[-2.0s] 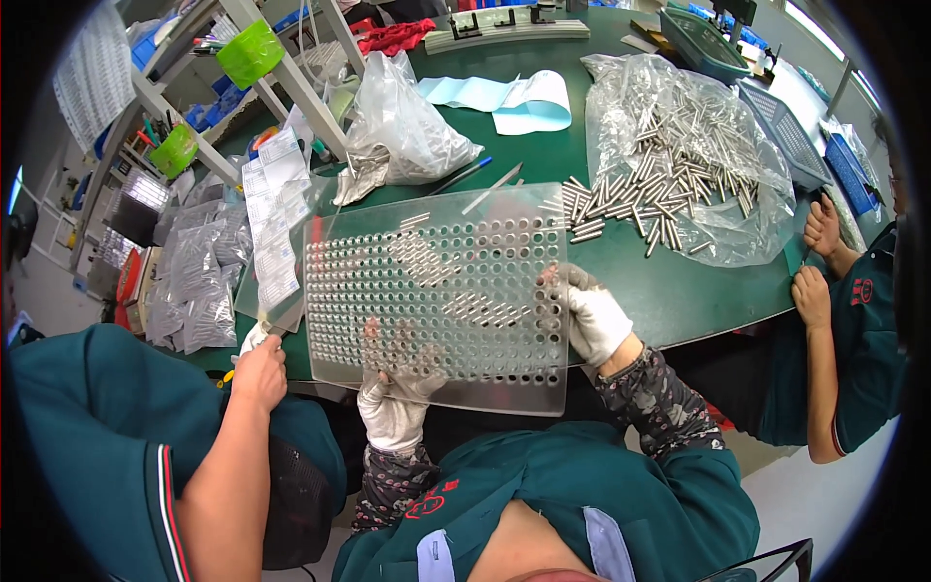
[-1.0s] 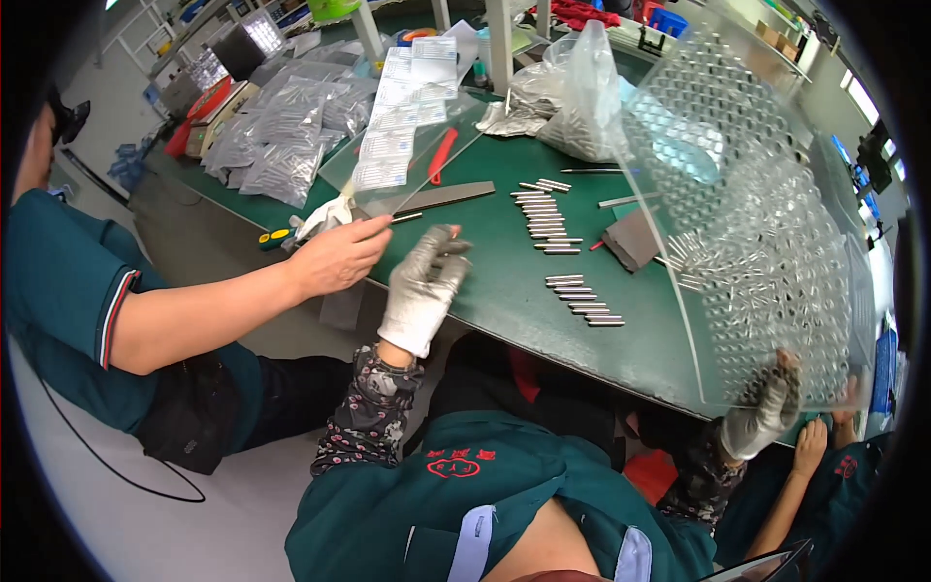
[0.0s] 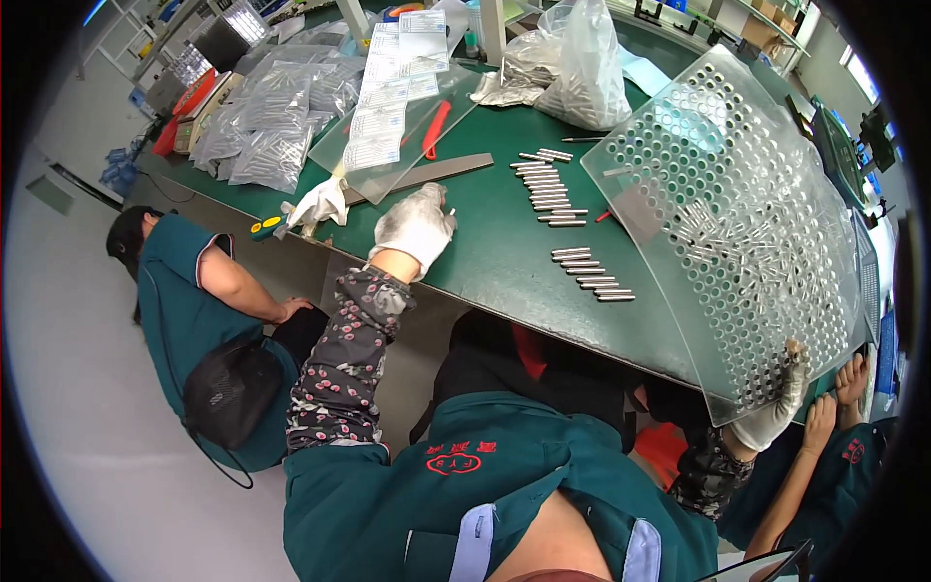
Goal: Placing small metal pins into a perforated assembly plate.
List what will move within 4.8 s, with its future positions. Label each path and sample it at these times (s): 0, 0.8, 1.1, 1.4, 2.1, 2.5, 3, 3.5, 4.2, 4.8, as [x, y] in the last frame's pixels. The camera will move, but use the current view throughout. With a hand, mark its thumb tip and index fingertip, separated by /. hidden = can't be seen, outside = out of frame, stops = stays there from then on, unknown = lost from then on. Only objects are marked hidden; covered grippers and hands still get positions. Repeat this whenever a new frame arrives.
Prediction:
clear perforated plate: [730, 233] [597, 235] [596, 228] [596, 228] [596, 228] [596, 228] [592, 232] [602, 208] [552, 238] [567, 243]
handful of metal pins: [449, 217] [465, 226] [520, 256] [586, 283] [571, 288] [699, 305] [666, 308] [664, 307] [693, 308] [686, 246]
left hand: [446, 219]/[436, 203] [461, 242]/[460, 222] [505, 268]/[512, 247] [580, 297]/[581, 275] [562, 306]/[562, 232] [449, 229]/[425, 189] [453, 206]/[444, 190] [455, 252]/[504, 207] [512, 276]/[515, 243] [494, 284]/[496, 241]
right hand: [792, 376]/[795, 348] [674, 268]/[660, 265] [718, 277]/[716, 265] [627, 308]/[631, 282] [570, 309]/[576, 286] [710, 297]/[709, 291] [676, 290]/[670, 293] [676, 292]/[669, 295] [709, 293]/[705, 293] [692, 241]/[695, 238]

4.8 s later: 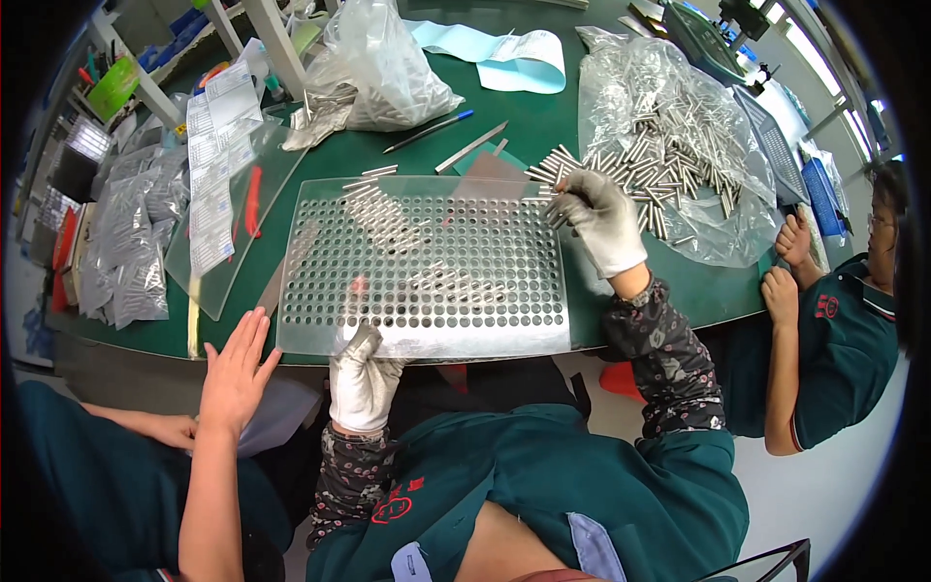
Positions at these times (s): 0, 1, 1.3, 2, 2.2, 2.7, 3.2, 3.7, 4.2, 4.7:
clear perforated plate: [425, 265] [427, 263] [429, 260] [430, 260] [429, 256] [440, 264] [476, 273] [499, 309] [490, 257] [497, 174]
handful of metal pins: [556, 208] [540, 197] [542, 197] [542, 197] [540, 195] [557, 205] [609, 221] [630, 272] [619, 285] [620, 290]
left hand: [372, 337]/[360, 287] [366, 335]/[360, 288] [366, 332]/[361, 286] [363, 330]/[366, 284] [366, 327]/[367, 282] [366, 343]/[367, 289] [372, 367]/[360, 289] [378, 390]/[359, 313] [382, 356]/[365, 287] [394, 289]/[378, 225]
right hand: [562, 199]/[565, 193] [544, 193]/[543, 187] [545, 189]/[545, 182] [546, 192]/[543, 183] [545, 189]/[542, 182] [562, 203]/[560, 198] [615, 222]/[620, 207] [646, 258]/[642, 254] [635, 272]/[632, 266] [635, 277]/[632, 276]

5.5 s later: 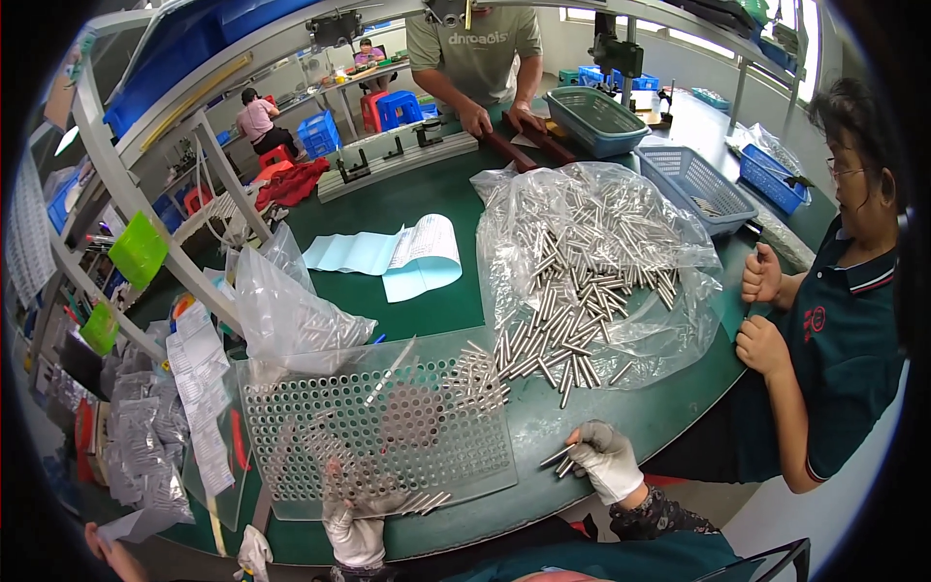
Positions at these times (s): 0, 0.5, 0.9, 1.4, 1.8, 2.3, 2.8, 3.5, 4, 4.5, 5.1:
clear perforated plate: [378, 426] [380, 426] [380, 420] [302, 469] [343, 312] [416, 199] [401, 201] [422, 202] stops
handful of metal pins: [559, 460] [558, 457] [560, 447] [565, 444] [569, 443] [559, 467] [564, 475] [565, 462] [552, 319] [457, 215] [460, 215]
left hand: [348, 513]/[335, 461] [349, 512]/[333, 462] [344, 517]/[329, 467] [277, 574]/[249, 526] [280, 435]/[273, 386] [387, 221]/[405, 213] [424, 204]/[415, 202] [527, 441]/[524, 383] [368, 513]/[359, 492] [369, 540]/[354, 519] [363, 529]/[362, 522]
right hand: [568, 452]/[568, 447] [569, 449]/[569, 444] [569, 436]/[569, 431] [575, 429]/[574, 425] [582, 427]/[580, 422] [572, 454]/[572, 452] [571, 471]/[576, 463] [573, 455]/[578, 450] [567, 302]/[565, 301] [454, 200]/[455, 195] [453, 201]/[459, 195]

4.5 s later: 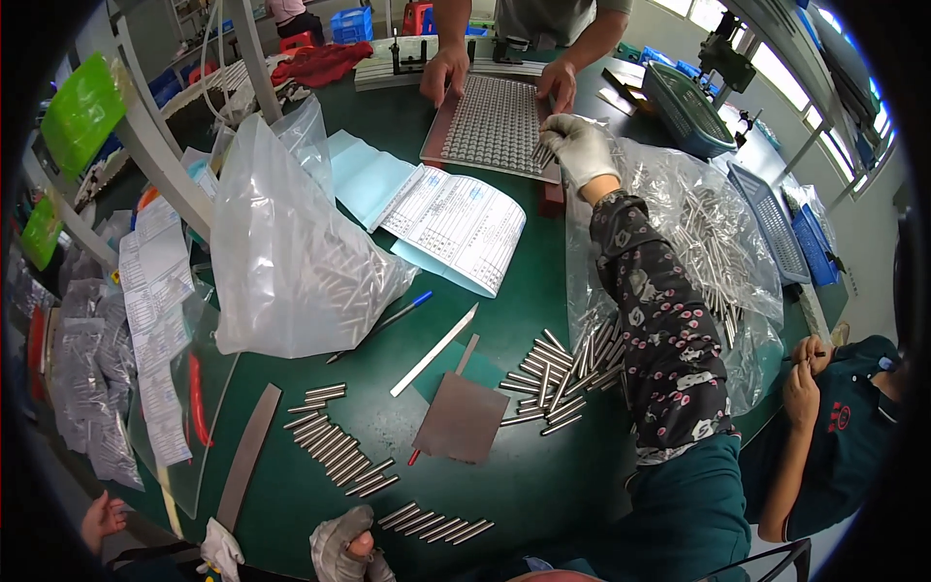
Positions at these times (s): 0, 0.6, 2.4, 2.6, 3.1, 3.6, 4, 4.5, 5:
left hand: [375, 557]/[354, 528] [355, 529]/[351, 514] [383, 542]/[376, 520] [384, 544]/[377, 519] [388, 537]/[375, 511] [387, 537]/[375, 509] [337, 514]/[357, 498] [356, 516]/[365, 498] [366, 533]/[371, 520]
right hand: [546, 133]/[546, 128] [536, 132]/[542, 128] [539, 139]/[547, 134] [541, 146]/[546, 132] [545, 144]/[551, 130] [567, 156]/[570, 145] [566, 144]/[562, 136] stops

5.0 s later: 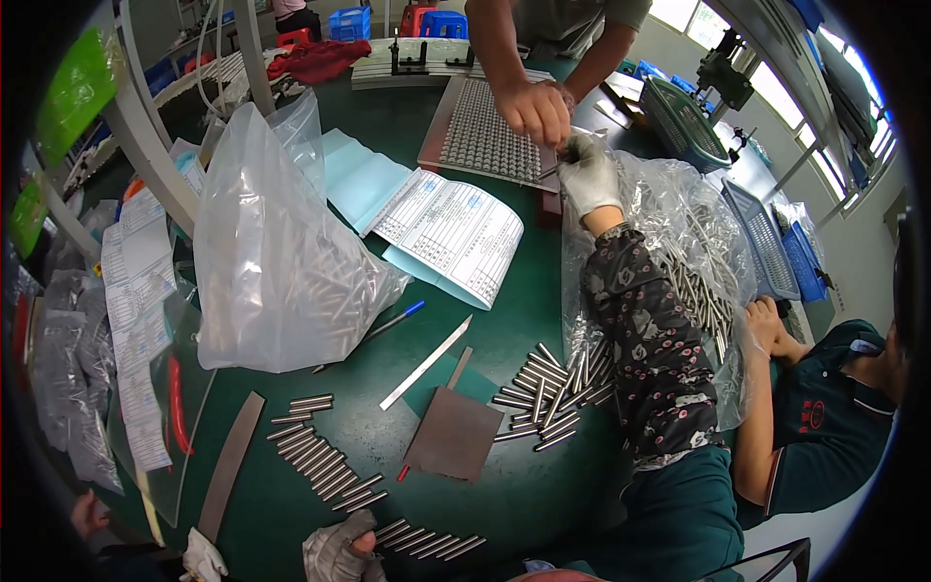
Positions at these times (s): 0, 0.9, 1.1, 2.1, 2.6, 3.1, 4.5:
handful of metal pins: [550, 172] [554, 169] [550, 169] [536, 171] [539, 172] [538, 172] [542, 189]
left hand: [355, 546]/[358, 533] [365, 544]/[358, 526] [369, 547]/[357, 524] [373, 551]/[356, 522] stops
right hand: [565, 157]/[562, 147] [571, 156]/[565, 146] [568, 156]/[562, 144] [552, 150]/[542, 143] [554, 147]/[541, 143] [546, 155]/[539, 144] [549, 190]/[547, 180]

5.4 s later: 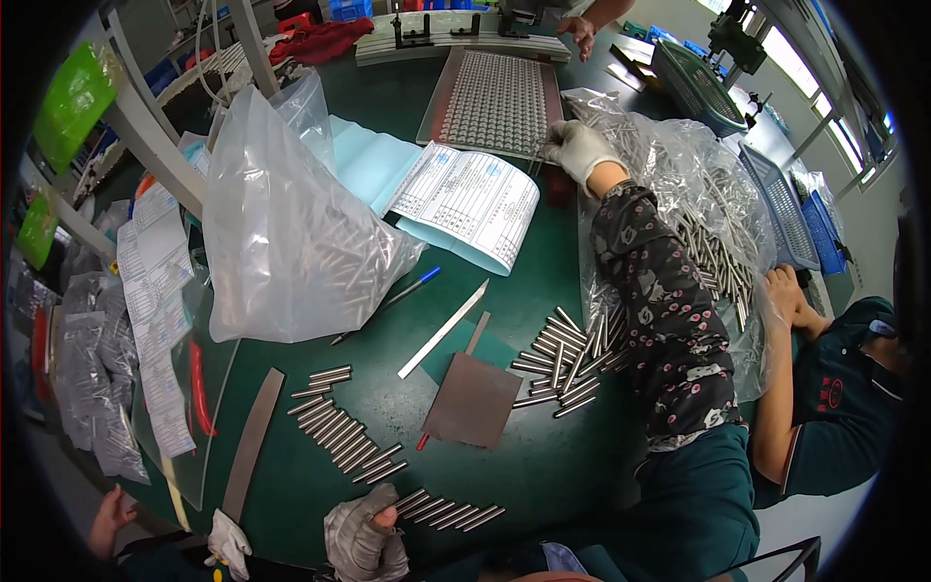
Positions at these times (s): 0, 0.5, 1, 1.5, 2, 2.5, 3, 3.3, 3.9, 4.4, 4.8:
blue and white paper form strip: [439, 192] [439, 192] [439, 192] [407, 146] [456, 212] [453, 216] [442, 164] [427, 139] [452, 108] [366, 129] [379, 150]
left hand: [389, 531]/[391, 509] [394, 536]/[395, 513] [394, 524]/[402, 518] [329, 560]/[316, 557] [287, 438]/[237, 360] [402, 242]/[404, 190] [369, 254]/[381, 216] [357, 241]/[360, 207] [383, 230]/[371, 202] [379, 220]/[361, 192] [452, 364]/[454, 325]
right hand: [545, 151]/[547, 143] [547, 152]/[550, 144] [501, 208]/[511, 133] [393, 57]/[394, 43] [466, 190]/[503, 161] [449, 183]/[445, 168] [493, 107]/[486, 90] [510, 66]/[494, 42] outside [427, 74]/[438, 61] [584, 394]/[575, 342]

